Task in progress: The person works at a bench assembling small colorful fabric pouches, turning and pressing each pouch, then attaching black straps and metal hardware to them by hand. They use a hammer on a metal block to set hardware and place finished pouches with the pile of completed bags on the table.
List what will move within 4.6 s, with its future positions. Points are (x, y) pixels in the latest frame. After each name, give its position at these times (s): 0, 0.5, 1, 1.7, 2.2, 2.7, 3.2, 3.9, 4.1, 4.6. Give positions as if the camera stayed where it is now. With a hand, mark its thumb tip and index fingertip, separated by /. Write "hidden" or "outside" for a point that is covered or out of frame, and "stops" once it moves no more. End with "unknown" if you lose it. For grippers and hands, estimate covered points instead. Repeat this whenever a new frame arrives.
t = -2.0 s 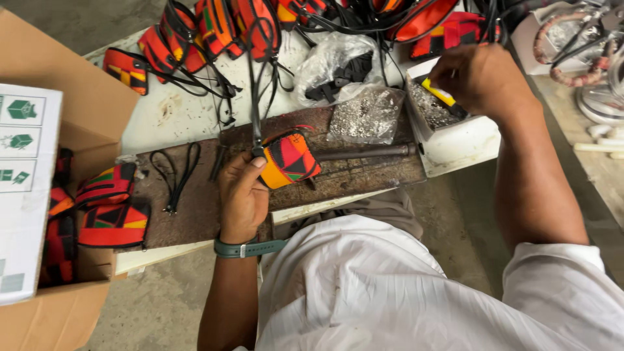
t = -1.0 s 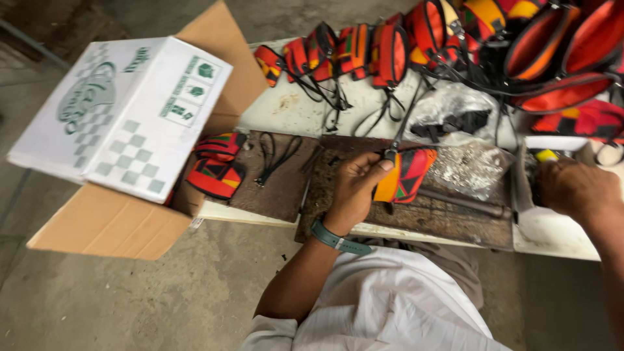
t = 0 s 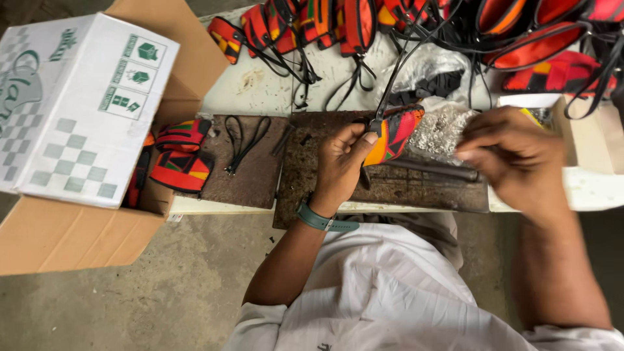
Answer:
patchwork pouch with yellow band and black strap: (392, 137) (401, 128) (384, 134) (394, 178) (402, 200) (362, 224) (301, 238) (299, 237) (297, 238) (305, 237)
metal rivet punch: (282, 140) (282, 140) (282, 140) (282, 140) (282, 140) (280, 132) (277, 123) (283, 213) (279, 212) (288, 219)
left hand: (372, 138)/(376, 135) (385, 149)/(388, 144) (391, 157)/(390, 147) (375, 165)/(381, 160) (405, 155)/(408, 160) (330, 112)/(310, 126) (280, 127)/(275, 127) (291, 217)/(291, 210) (291, 216)/(291, 210) (295, 222)/(299, 215)
right hand: (463, 151)/(465, 151) (398, 149)/(426, 135) (401, 155)/(423, 132) (413, 183)/(419, 143) (428, 209)/(441, 171) (390, 232)/(407, 215) (319, 247)/(328, 238) (314, 248)/(318, 238) (313, 249)/(319, 238) (353, 214)/(355, 207)

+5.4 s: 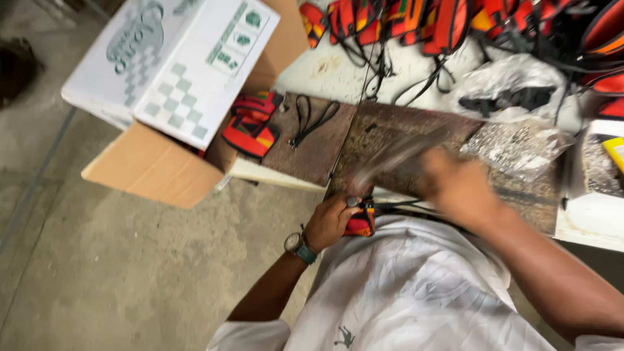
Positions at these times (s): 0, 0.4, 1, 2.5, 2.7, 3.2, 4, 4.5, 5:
patchwork pouch with yellow band and black strap: (360, 221) (360, 222) (360, 220) (353, 222) (348, 217) (343, 212) (356, 215) stops
hammer with red-rimmed head: (405, 156) (430, 154) (470, 152) (467, 173) (467, 173) (467, 173) (455, 176) (475, 125) (615, 4)
metal rivet punch: (352, 202) (353, 203) (353, 200) (347, 200) (334, 193) (278, 187) (349, 200) stops
left hand: (353, 208)/(356, 200) (352, 209)/(356, 202) (354, 207)/(354, 201) (352, 207)/(352, 199) (334, 197)/(333, 192) (287, 194)/(282, 186) (350, 208)/(350, 198) stops
right hand: (424, 178)/(425, 158) (584, 86)/(579, 84) (474, 167)/(471, 144) (370, 244)/(372, 223) (362, 230)/(361, 219) (357, 234)/(349, 218) (440, 187)/(456, 173) (455, 148)/(468, 144) (537, 67)/(557, 68)

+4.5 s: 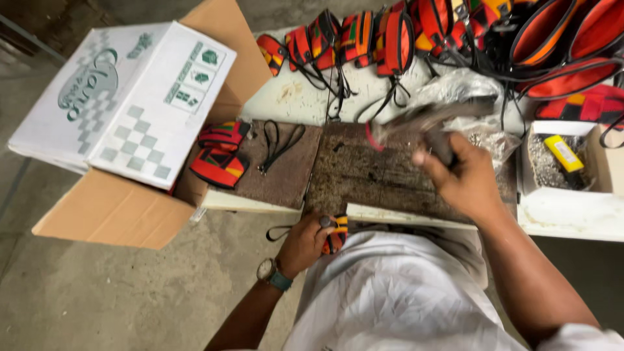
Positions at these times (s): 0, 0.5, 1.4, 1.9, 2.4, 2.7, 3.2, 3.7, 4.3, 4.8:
patchwork pouch with yellow band and black strap: (334, 236) (335, 235) (336, 232) (329, 233) (410, 148) (385, 141) (405, 156) (386, 144) (379, 141) (383, 148)
hammer with red-rimmed head: (434, 135) (531, 21) (408, 180) (423, 185) stops
metal rivet punch: (326, 222) (326, 220) (325, 218) (314, 201) hidden hidden hidden (321, 164) stops
left hand: (328, 227)/(330, 221) (329, 226)/(329, 219) (330, 221)/(330, 216) (325, 206)/(321, 203) (333, 146)/(324, 140) (365, 143)/(369, 125) (344, 141)/(351, 132) (357, 135)/(371, 123) (354, 150)/(360, 132) (384, 157)/(376, 134)
right hand: (419, 158)/(430, 153) (477, 79)/(494, 79) (415, 192)/(408, 167) (340, 259)/(335, 249) (449, 164)/(463, 154) (418, 169)/(440, 145) (425, 150)/(435, 148) (444, 127)/(447, 131) (448, 120)/(441, 125) (440, 136)/(445, 127)

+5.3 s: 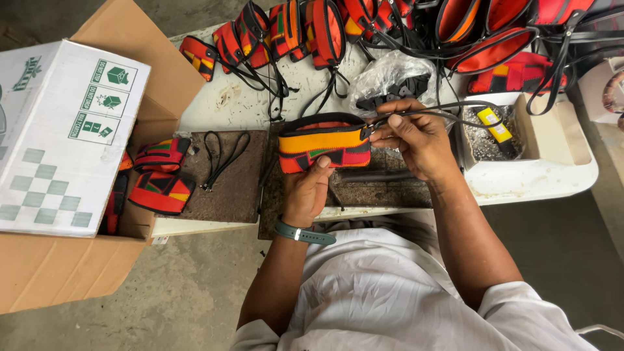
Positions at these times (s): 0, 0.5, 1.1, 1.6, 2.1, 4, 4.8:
patchwork pouch with yellow band and black strap: (325, 143) (326, 154) (341, 133) (330, 131) (333, 116) (401, 24) hidden
red patchwork zip pouch: (161, 155) (161, 155) (161, 155) (161, 155) (161, 155) (161, 155) (211, 125)
left hand: (325, 159)/(314, 134) (319, 160)/(311, 137) (339, 141)/(324, 116) (353, 137)/(347, 131) (365, 126)/(357, 121) (212, 153)/(163, 142) (233, 156)/(236, 146)
right hand: (395, 118)/(385, 111) (382, 175)/(371, 153) (373, 161)/(376, 157) (349, 172)/(360, 163) (356, 158)/(356, 143) (393, 23)/outside (398, 123)/(407, 106)

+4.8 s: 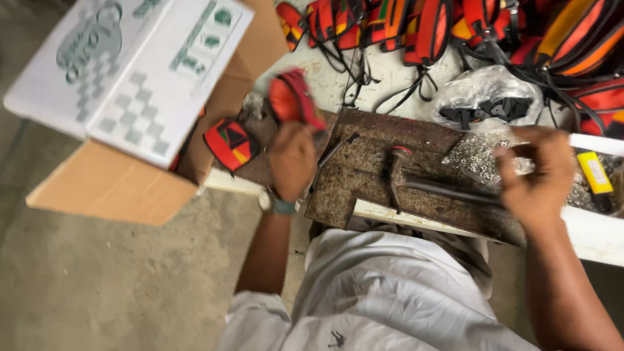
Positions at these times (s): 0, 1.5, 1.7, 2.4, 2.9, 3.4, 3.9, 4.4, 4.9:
red patchwork zip pouch: (295, 100) (407, 169) (422, 173) (369, 141) (382, 148) (416, 152) (424, 158) (415, 155) (408, 161)
left hand: (307, 136)/(313, 128) (410, 180)/(395, 149) (417, 178)/(411, 152) (324, 127)/(349, 119) (340, 127)/(359, 121) (416, 141)/(412, 127) (428, 143)/(422, 132) (426, 165)/(416, 133) (415, 171)/(407, 142)
right hand: (494, 148)/(511, 133) (413, 186)/(408, 174) (419, 187)/(415, 175) (436, 148)/(432, 144) (456, 138)/(456, 130) (437, 152)/(454, 142) (449, 176)/(470, 156) (431, 169)/(456, 151) (415, 178)/(438, 170)

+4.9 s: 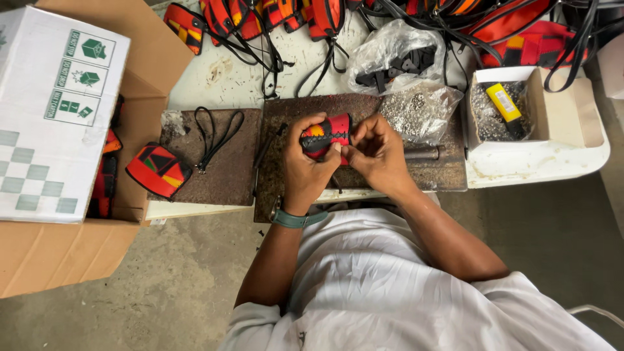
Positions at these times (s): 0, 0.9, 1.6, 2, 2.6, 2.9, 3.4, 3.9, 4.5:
red patchwork zip pouch: (327, 137) (292, 120) (311, 130) (319, 135) (310, 117) (310, 124) (315, 135) (353, 128) (358, 127)
left hand: (337, 145)/(321, 118) (266, 114)/(270, 106) (348, 174)/(347, 168) (320, 129)/(317, 115) (349, 147)/(348, 137) (357, 175)/(347, 174) (312, 121)/(309, 106) (353, 121)/(349, 100) (357, 121)/(351, 100)
right hand: (342, 150)/(359, 137) (410, 108)/(413, 103) (421, 97)/(418, 94) (421, 95)/(417, 92) (422, 98)/(418, 96) (416, 102)/(418, 99) (421, 92)/(418, 87) (371, 114)/(396, 103) (378, 119)/(399, 102)

